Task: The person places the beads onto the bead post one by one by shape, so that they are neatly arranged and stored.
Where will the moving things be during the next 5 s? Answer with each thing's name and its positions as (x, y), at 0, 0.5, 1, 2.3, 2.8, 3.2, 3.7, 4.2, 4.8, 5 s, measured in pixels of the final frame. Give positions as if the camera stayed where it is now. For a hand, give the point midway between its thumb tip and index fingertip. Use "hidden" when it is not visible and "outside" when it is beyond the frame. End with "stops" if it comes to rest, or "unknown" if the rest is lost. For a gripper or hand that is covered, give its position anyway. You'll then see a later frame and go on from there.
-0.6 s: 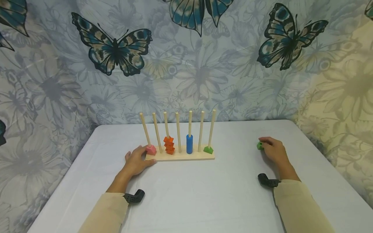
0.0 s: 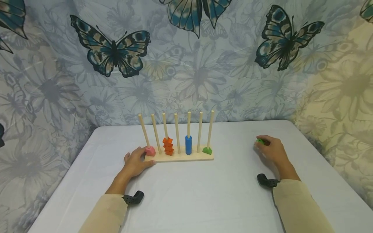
green triangular bead: (261, 141) (255, 122) (236, 108) (213, 108) (212, 113) (210, 120) (209, 130) (208, 139) (207, 146) (207, 147)
right hand: (262, 140) (259, 121) (242, 107) (216, 108) (215, 113) (214, 121) (212, 130) (211, 139) (212, 146) (213, 146)

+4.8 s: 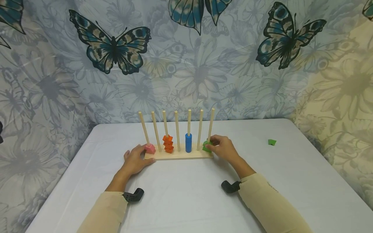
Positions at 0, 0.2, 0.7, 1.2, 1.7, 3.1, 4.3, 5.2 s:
green triangular bead: (272, 142) (272, 142) (272, 142) (272, 142) (272, 142) (272, 142) (271, 137) (260, 117)
right hand: (212, 144) (213, 144) (224, 135) (253, 122) (280, 121) (277, 140) (274, 136) (265, 118)

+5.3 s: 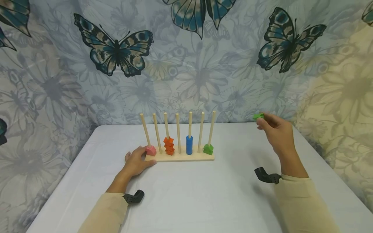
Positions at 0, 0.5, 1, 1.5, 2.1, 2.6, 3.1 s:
green triangular bead: (258, 116) (239, 103) (221, 100) (215, 107) (213, 114) (212, 123) (210, 134)
right hand: (264, 117) (245, 104) (226, 102) (220, 108) (218, 115) (216, 124) (216, 133)

